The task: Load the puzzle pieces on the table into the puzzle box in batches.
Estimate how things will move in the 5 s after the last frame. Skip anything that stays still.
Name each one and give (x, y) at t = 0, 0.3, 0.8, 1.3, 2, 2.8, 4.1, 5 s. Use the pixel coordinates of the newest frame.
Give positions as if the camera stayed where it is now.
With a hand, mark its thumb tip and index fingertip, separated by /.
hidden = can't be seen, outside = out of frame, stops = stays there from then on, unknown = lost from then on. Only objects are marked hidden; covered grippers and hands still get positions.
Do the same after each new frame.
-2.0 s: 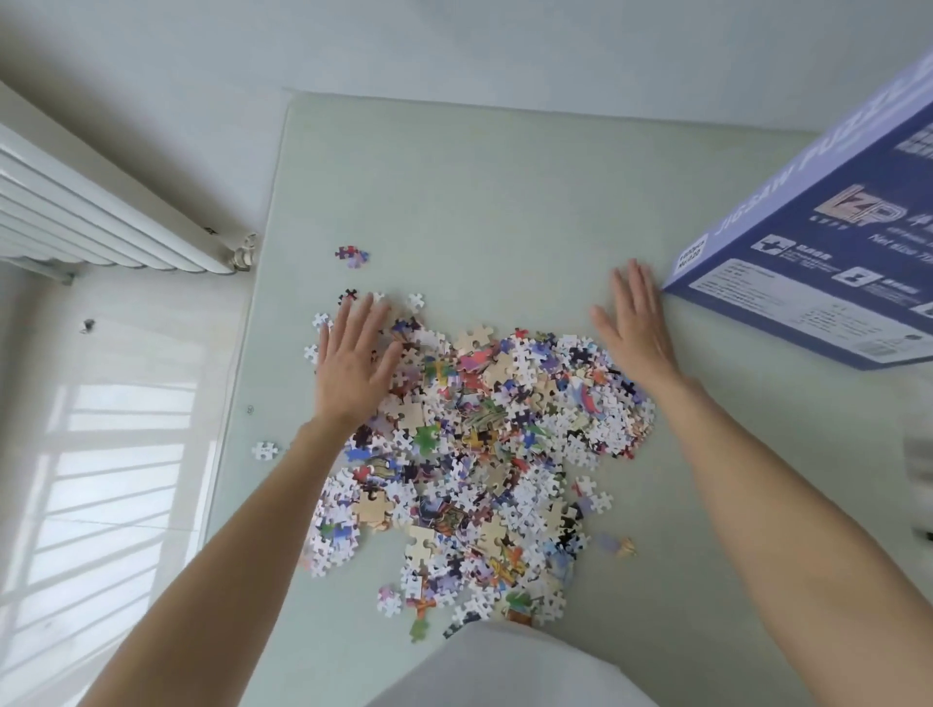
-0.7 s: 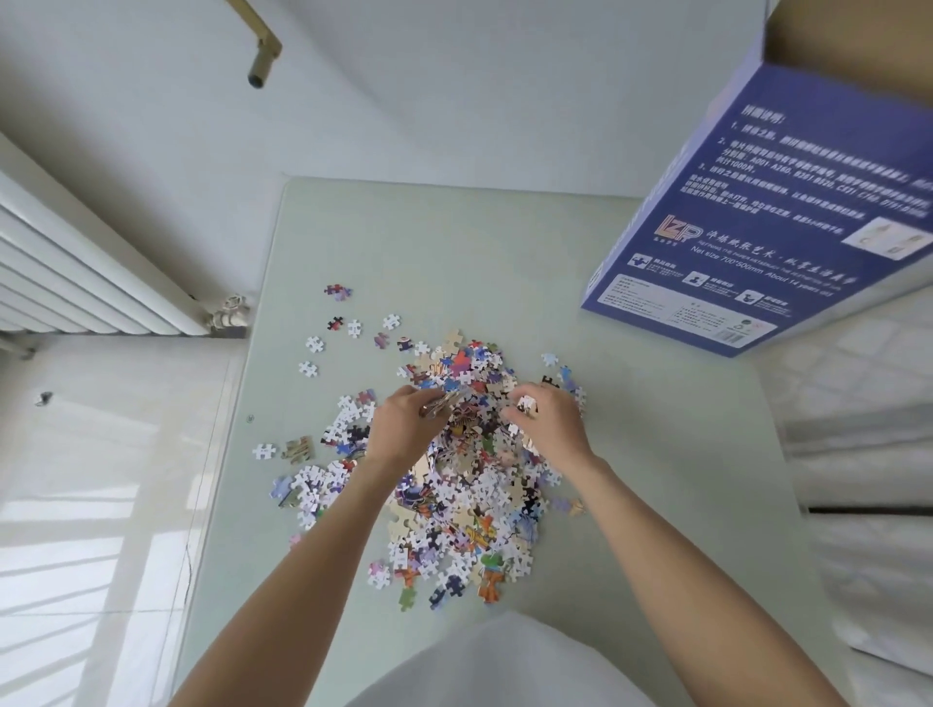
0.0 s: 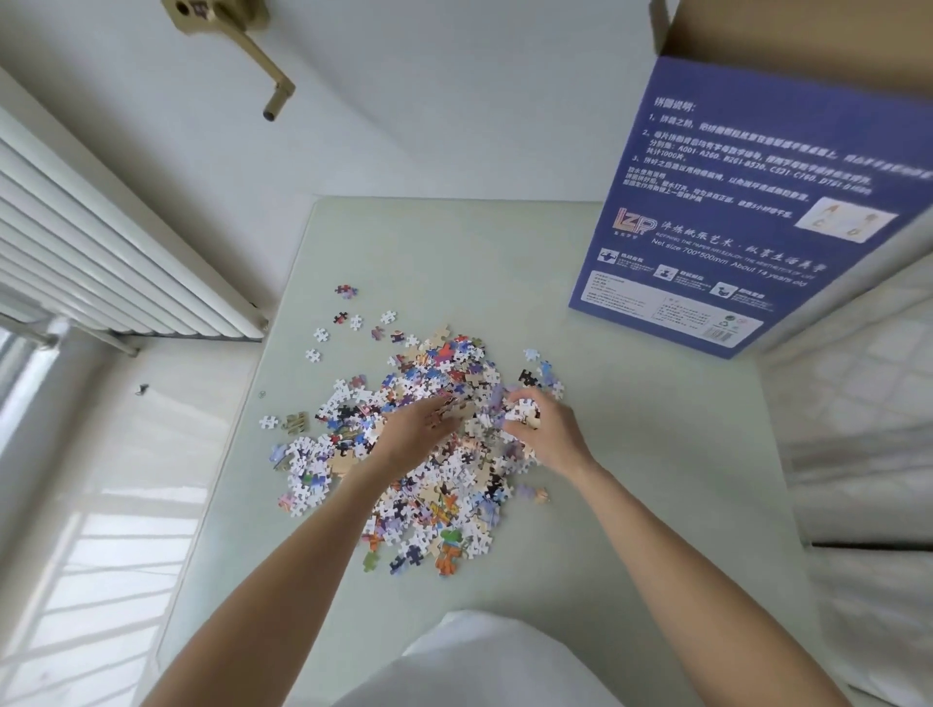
handful of puzzle pieces: (452, 407) (510, 310) outside (792, 42) hidden hidden hidden hidden
handful of puzzle pieces: (522, 413) (642, 289) (859, 21) (878, 48) hidden hidden hidden hidden
handful of puzzle pieces: hidden hidden hidden hidden hidden hidden (445, 414) (467, 351)
handful of puzzle pieces: hidden hidden hidden hidden hidden hidden (488, 410) (562, 350)
left hand: (456, 419)/(453, 406) (518, 321)/(521, 313) outside (796, 43)/(776, 44) (789, 26)/(787, 35) (465, 422)/(442, 350) (447, 423)/(448, 392) (483, 358)/(487, 341)
right hand: (504, 423)/(508, 403) (605, 295)/(611, 258) (832, 46)/(827, 2) (840, 56)/(833, 31) (850, 51)/(829, 51) (523, 425)/(528, 370) (487, 417)/(486, 391) (549, 357)/(550, 330)

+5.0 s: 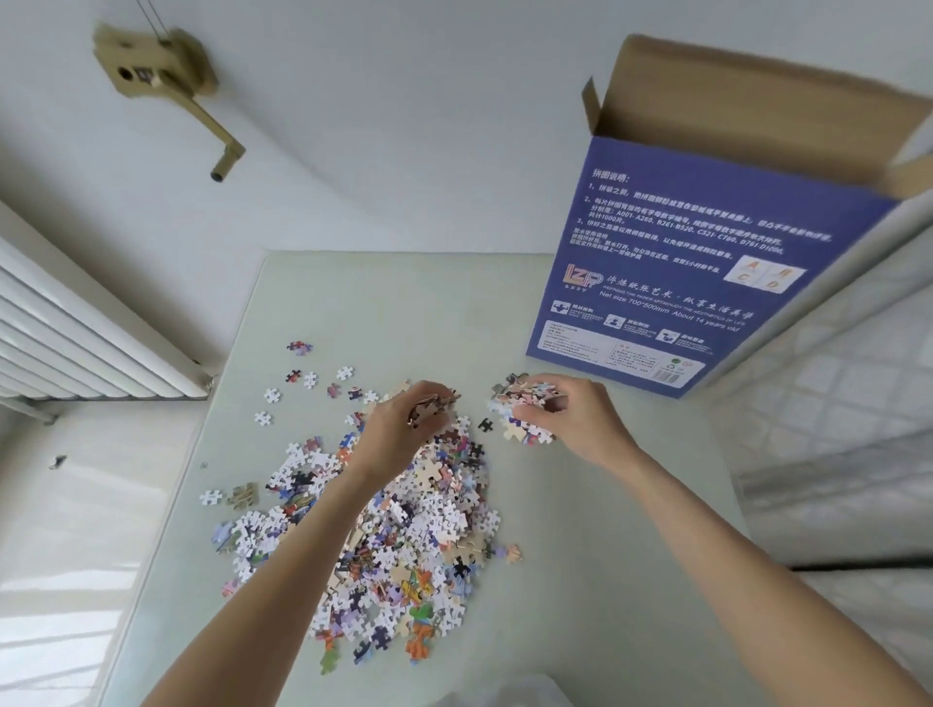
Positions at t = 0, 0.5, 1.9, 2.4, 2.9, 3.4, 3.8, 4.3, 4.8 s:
handful of puzzle pieces: (430, 408) (563, 244) hidden hidden hidden hidden hidden hidden hidden
handful of puzzle pieces: (526, 404) (769, 108) hidden hidden hidden hidden hidden hidden hidden
handful of puzzle pieces: hidden hidden hidden hidden hidden (404, 465) (418, 471) (446, 467) (430, 469)
handful of puzzle pieces: hidden hidden hidden hidden hidden (423, 463) (451, 468) (473, 480) (463, 485)
left hand: (447, 414)/(451, 397) (576, 247)/(586, 228) (673, 118)/(700, 116) (633, 127)/(662, 124) (405, 453)/(386, 400) (420, 500)/(398, 423) (426, 493)/(412, 443) (455, 494)/(445, 436) (438, 482)/(435, 449)
right hand: (514, 411)/(513, 385) (756, 133)/(747, 94) (761, 139)/(751, 140) (744, 134)/(725, 130) (464, 450)/(485, 398) (412, 495)/(419, 423) (448, 480)/(445, 453) (458, 503)/(471, 460) (452, 491)/(462, 462)

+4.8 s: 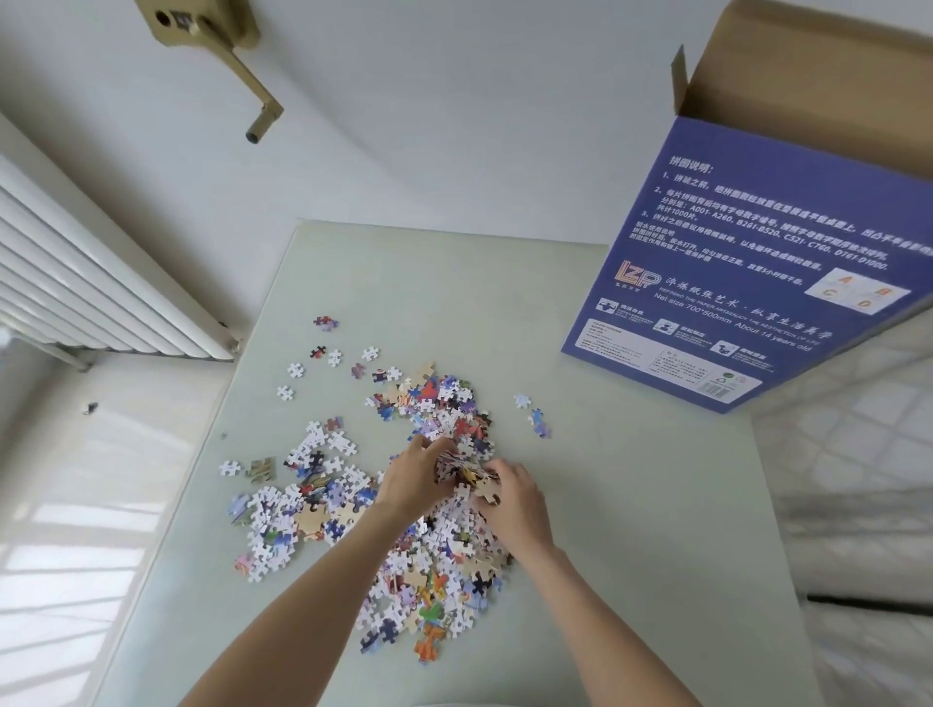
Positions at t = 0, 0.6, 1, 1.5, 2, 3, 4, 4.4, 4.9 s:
handful of puzzle pieces: (449, 465) (438, 460) (430, 466) (556, 291) (829, 79) (780, 106) hidden hidden hidden
handful of puzzle pieces: (483, 485) (494, 471) (537, 469) (909, 104) (888, 136) hidden hidden hidden hidden
black puzzle piece: hidden hidden hidden (815, 184) (612, 380) stops
left hand: (457, 479)/(456, 445) (447, 468)/(442, 440) (443, 478)/(442, 449) (567, 323)/(581, 277) (809, 116)/(869, 70) (782, 112)/(783, 112) (457, 451)/(447, 411) (449, 522)/(421, 442) (444, 548)/(421, 457)
right hand: (471, 491)/(483, 461) (482, 476)/(493, 455) (526, 477)/(526, 456) (879, 123)/(897, 86) (867, 151)/(870, 117) (877, 137)/(852, 130) (612, 426)/(633, 401) (441, 500)/(463, 427) (444, 542)/(445, 457)

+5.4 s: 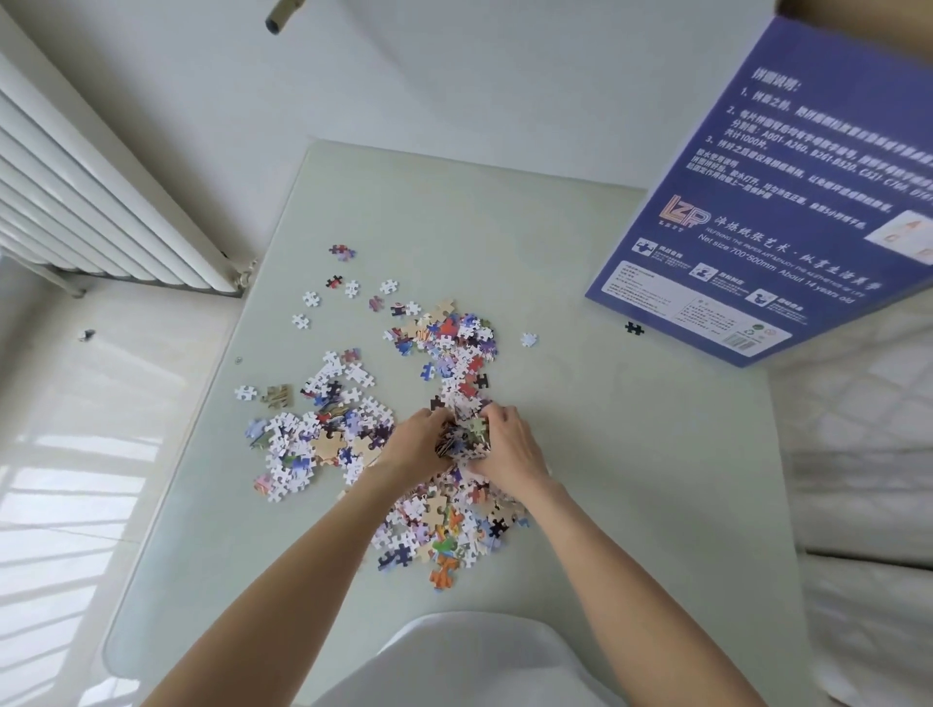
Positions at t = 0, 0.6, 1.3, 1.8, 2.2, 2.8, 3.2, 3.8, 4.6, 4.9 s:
handful of puzzle pieces: (449, 437) (436, 431) (418, 412) (552, 281) outside outside hidden hidden hidden hidden
handful of puzzle pieces: (475, 434) (497, 429) (519, 417) (892, 147) outside outside hidden hidden hidden hidden
handful of puzzle pieces: hidden hidden hidden hidden hidden hidden hidden hidden (467, 358) (474, 378)
left hand: (450, 455)/(453, 412) (440, 436)/(444, 411) (430, 408)/(434, 399) (562, 277)/(575, 275) outside outside outside/(927, 9) (476, 366)/(467, 322) (458, 380)/(450, 324) (457, 386)/(449, 347)
right hand: (465, 460)/(482, 418) (483, 435)/(492, 407) (505, 426)/(515, 401) (839, 158)/(866, 105) outside outside outside (618, 351)/(628, 326) (453, 390)/(466, 325) (457, 396)/(477, 362)

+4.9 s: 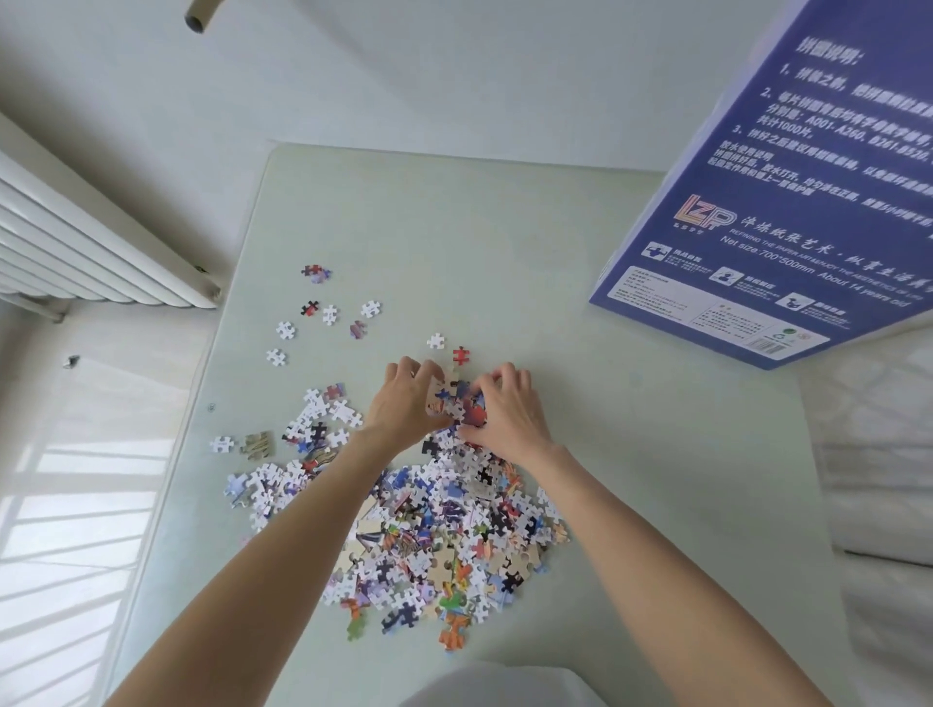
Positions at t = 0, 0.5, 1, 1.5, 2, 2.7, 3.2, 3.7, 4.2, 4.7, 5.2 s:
handful of puzzle pieces: (445, 399) (451, 447) (454, 447) (463, 450) (443, 433) (878, 58) outside outside hidden hidden hidden
handful of puzzle pieces: (472, 407) (478, 447) (482, 447) (500, 440) (529, 435) outside outside outside outside outside hidden
left hand: (454, 417)/(442, 374) (454, 477)/(453, 388) (457, 463)/(458, 424) (472, 478)/(468, 432) (455, 439)/(456, 422) (900, 95)/(926, 66) outside outside outside outside (518, 384)/(529, 370)
right hand: (454, 429)/(474, 387) (454, 504)/(470, 408) (464, 479)/(477, 421) (485, 456)/(488, 433) (509, 445)/(515, 420) outside outside outside outside outside (629, 411)/(605, 393)

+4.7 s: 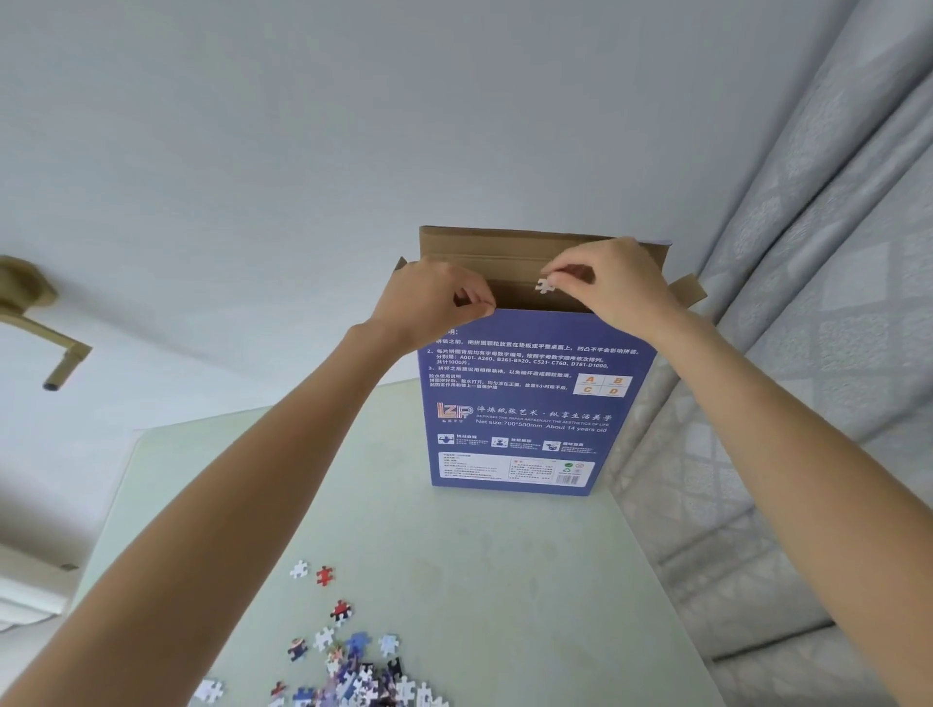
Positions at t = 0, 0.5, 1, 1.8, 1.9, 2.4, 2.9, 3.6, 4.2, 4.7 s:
handful of puzzle pieces: hidden hidden hidden outside outside outside outside outside (461, 253) (509, 240)
handful of puzzle pieces: hidden hidden hidden outside outside outside outside (380, 691) (569, 243) (567, 285)
left hand: (487, 300)/(489, 305) (330, 593)/(339, 576) outside outside outside outside outside outside (480, 268)/(481, 246) (517, 253)/(522, 239)
right hand: (548, 275)/(541, 276) (433, 582)/(416, 573) outside outside outside outside outside outside/(357, 701) (551, 261)/(551, 250) (554, 306)/(544, 290)

